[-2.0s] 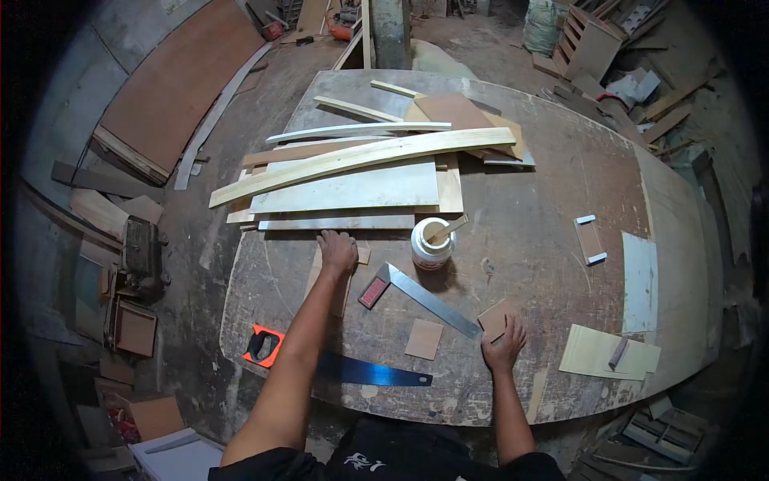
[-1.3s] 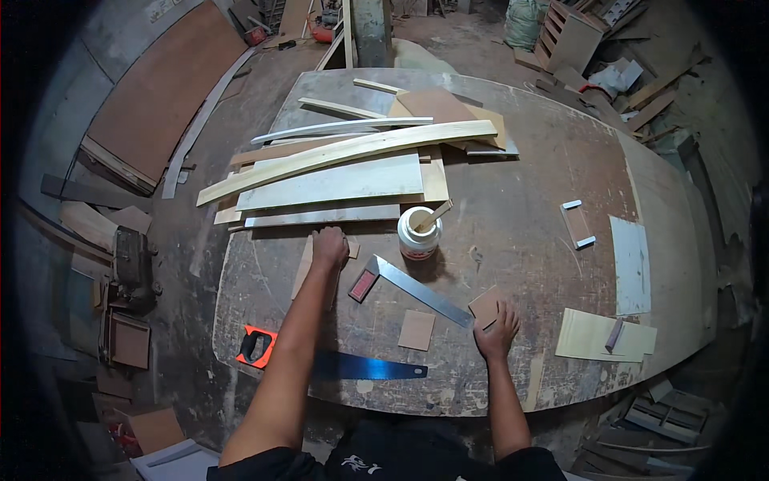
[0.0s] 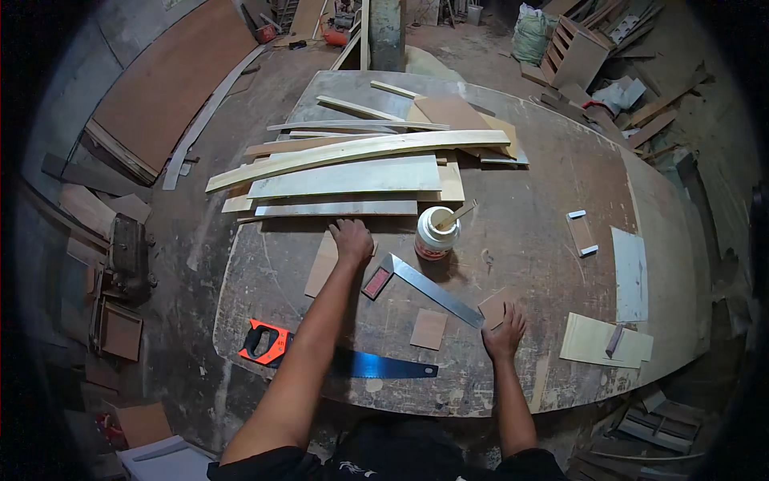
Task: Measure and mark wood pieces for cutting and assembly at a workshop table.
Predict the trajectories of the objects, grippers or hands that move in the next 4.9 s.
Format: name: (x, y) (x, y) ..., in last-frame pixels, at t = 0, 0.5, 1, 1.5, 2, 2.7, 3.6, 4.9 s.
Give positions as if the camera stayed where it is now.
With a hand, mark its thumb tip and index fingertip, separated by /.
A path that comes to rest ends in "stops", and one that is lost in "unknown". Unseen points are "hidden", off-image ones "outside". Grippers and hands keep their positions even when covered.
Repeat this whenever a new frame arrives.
small square plywood piece: (496, 308) (496, 308) (496, 308) (496, 308) (496, 308) (496, 308) (496, 308) (460, 335)
black marker pen: hidden hidden (370, 314) (366, 359) (348, 383) (450, 390) (594, 288) (594, 288)
left hand: (365, 232)/(356, 230) (359, 230)/(358, 231) (366, 313)/(365, 305) (361, 364)/(358, 318) (341, 391)/(355, 357) (464, 378)/(477, 358) (443, 335)/(439, 327) (413, 339)/(414, 306)
right hand: (488, 323)/(509, 303) (482, 322)/(505, 301) (421, 330)/(430, 314) (374, 372)/(379, 363) (355, 395)/(366, 390) (442, 394)/(448, 383) (504, 320)/(505, 306) (470, 333)/(467, 330)

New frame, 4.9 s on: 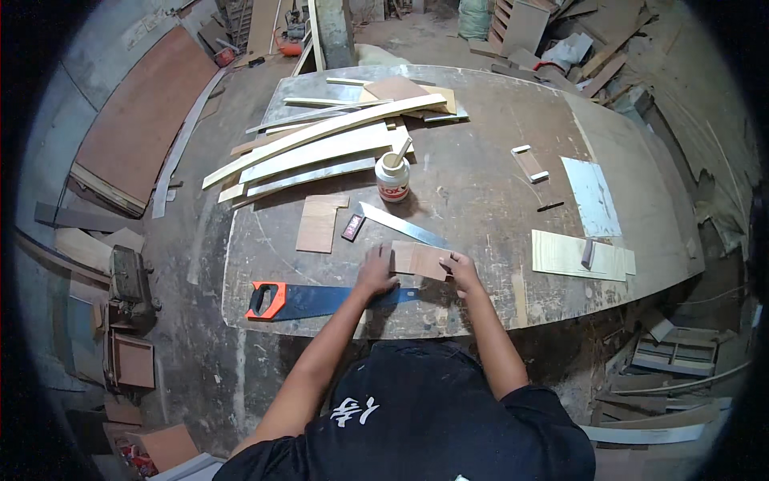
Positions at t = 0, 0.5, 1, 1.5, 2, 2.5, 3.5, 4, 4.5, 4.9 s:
small square plywood piece: (405, 257) (413, 265) (426, 271) (416, 270) (425, 266) (433, 271) (442, 268) (443, 273) (436, 282) (441, 283)
small square plywood piece: (433, 263) (433, 272) (431, 272) (429, 268) (427, 270) (432, 275) (439, 272) (441, 278) (436, 289) (439, 288)
left hand: (394, 278)/(388, 247) (414, 286)/(407, 247) (416, 270)/(411, 252) (402, 255)/(425, 255) (431, 270)/(433, 257) (443, 283)/(444, 267) (439, 273)/(445, 266) (451, 286)/(449, 271) (441, 283)/(442, 278) (409, 277)/(441, 275)
right hand: (439, 258)/(437, 257) (446, 271)/(445, 268) (440, 270)/(444, 258) (443, 271)/(453, 275) (430, 293)/(447, 256) (428, 297)/(441, 246) (432, 295)/(441, 258) (433, 288)/(439, 262) (432, 305)/(435, 272) (432, 303)/(440, 272)

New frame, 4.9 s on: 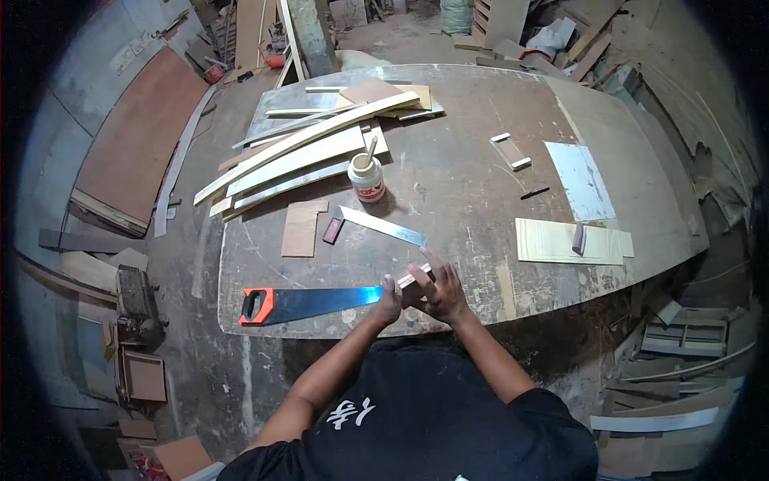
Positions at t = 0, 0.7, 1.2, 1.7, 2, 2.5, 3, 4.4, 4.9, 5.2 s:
left hand: (384, 274)/(421, 271) (429, 322)/(428, 263) (438, 315)/(427, 257) (433, 313)/(425, 255) (418, 306)/(430, 251) (415, 303)/(425, 252) (416, 304)/(424, 253) (415, 306)/(424, 258) (415, 309)/(425, 263) (416, 310)/(425, 264)
right hand: (410, 299)/(412, 268) (419, 280)/(453, 240) (415, 283)/(422, 251) (412, 283)/(422, 249) (416, 288)/(430, 247) (416, 285)/(429, 245) (417, 284)/(430, 246) (415, 291)/(424, 251) stops

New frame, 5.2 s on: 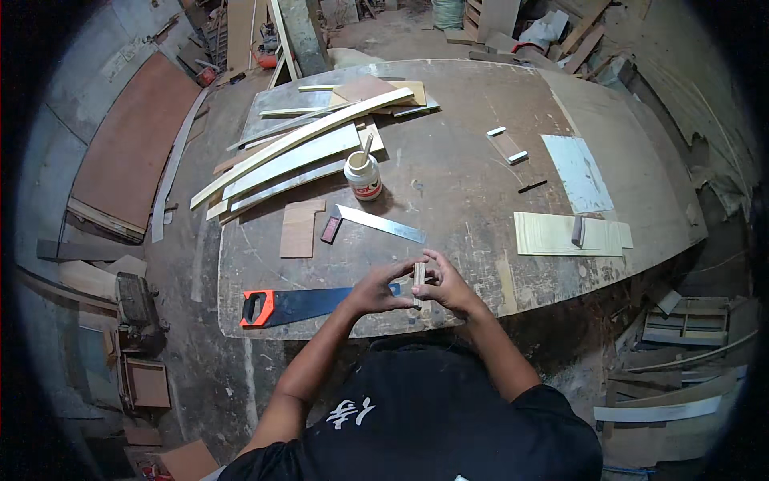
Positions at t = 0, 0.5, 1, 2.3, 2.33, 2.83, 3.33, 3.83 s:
small square plywood piece: (417, 281) (418, 283) (416, 288) (428, 295) (428, 296) (422, 291) (417, 288) (394, 268)
small square plywood piece: (422, 281) (423, 283) (421, 288) (435, 297) (435, 298) (433, 294) (430, 289) (446, 274)
left hand: (417, 307)/(425, 261) (415, 308)/(425, 260) (414, 312)/(425, 266) (422, 315)/(426, 271) (421, 315)/(426, 272) (417, 311)/(427, 265) (413, 310)/(423, 265) (402, 295)/(395, 252)
right hand: (414, 290)/(423, 253) (414, 292)/(424, 256) (412, 297)/(424, 258) (436, 302)/(410, 263) (436, 303)/(410, 263) (433, 298)/(409, 258) (429, 293)/(409, 260) (456, 273)/(438, 268)

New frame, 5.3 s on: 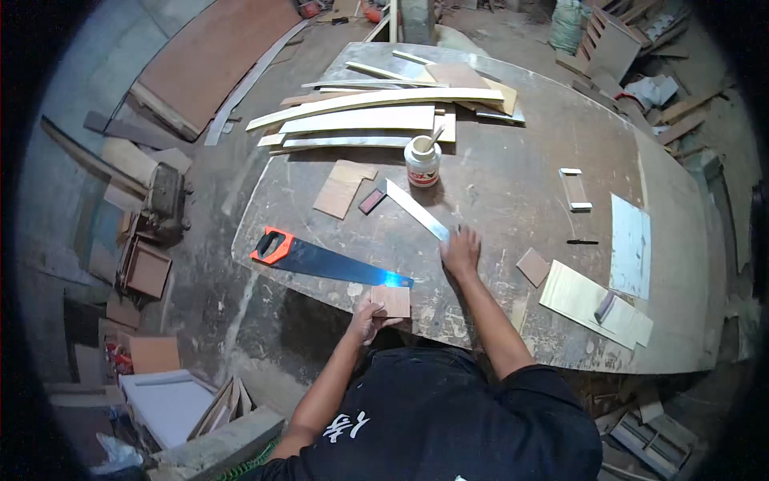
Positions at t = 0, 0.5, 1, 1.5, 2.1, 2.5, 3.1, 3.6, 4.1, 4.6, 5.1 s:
hand saw with orange handle: (324, 263) (324, 263) (324, 263) (324, 263) (329, 262) (329, 259) (354, 274) (354, 200) (504, 330) (567, 311) (368, 266)
small square plywood piece: (390, 302) (387, 312) (406, 300) (407, 296) (436, 302) (425, 299) (366, 309) (371, 270) stops
steel try square with red handle: (408, 204) (415, 213) (425, 214) stops
left hand: (382, 302)/(385, 288) (378, 311)/(380, 302) (396, 296)/(400, 286) (383, 285)/(384, 275) (279, 245)/(270, 240) (285, 244)/(283, 236) (299, 248)/(299, 247) (312, 273)/(313, 272) (386, 364)/(407, 365) (376, 302)/(395, 259) (276, 228)/(302, 225)
right hand: (447, 243)/(457, 229) (432, 247)/(448, 238) (462, 261)/(472, 248) (424, 301)/(425, 299) (454, 312)/(453, 308) (446, 314)/(446, 310) (387, 308)/(390, 313) (357, 308)/(389, 292) (364, 344)/(434, 366) (412, 385)/(453, 356) (460, 307)/(456, 304)

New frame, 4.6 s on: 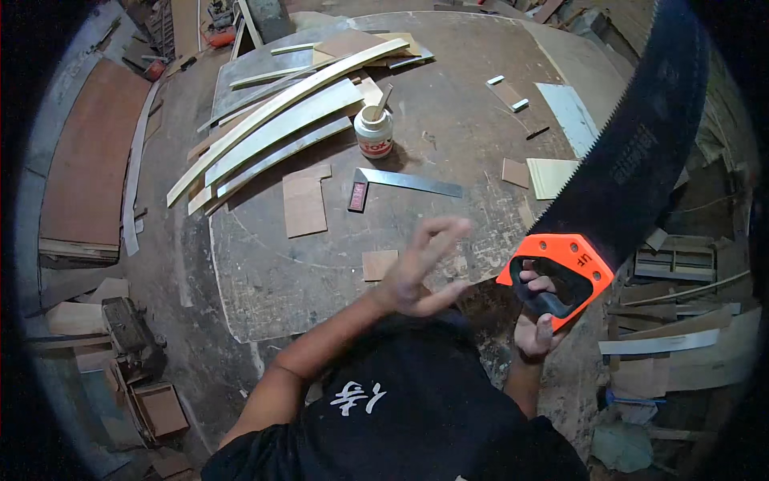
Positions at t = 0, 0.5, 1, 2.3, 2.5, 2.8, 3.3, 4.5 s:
hand saw with orange handle: (625, 180) (397, 255) (435, 268) (390, 279) (388, 278) (388, 281) (382, 278) (377, 276)
left hand: (455, 277)/(459, 224) (274, 284)/(300, 262) (322, 289)/(329, 283) (287, 273)/(283, 279) (283, 267)/(277, 263) (343, 265)/(338, 252) (367, 268)/(361, 255) (360, 266)/(358, 255)
right hand: (542, 318)/(547, 273) (497, 238)/(489, 239) (503, 236)/(508, 248) (468, 271)/(475, 252) (466, 272)/(475, 251) (466, 268)/(472, 259) (458, 267)/(463, 258) (454, 265)/(460, 248)

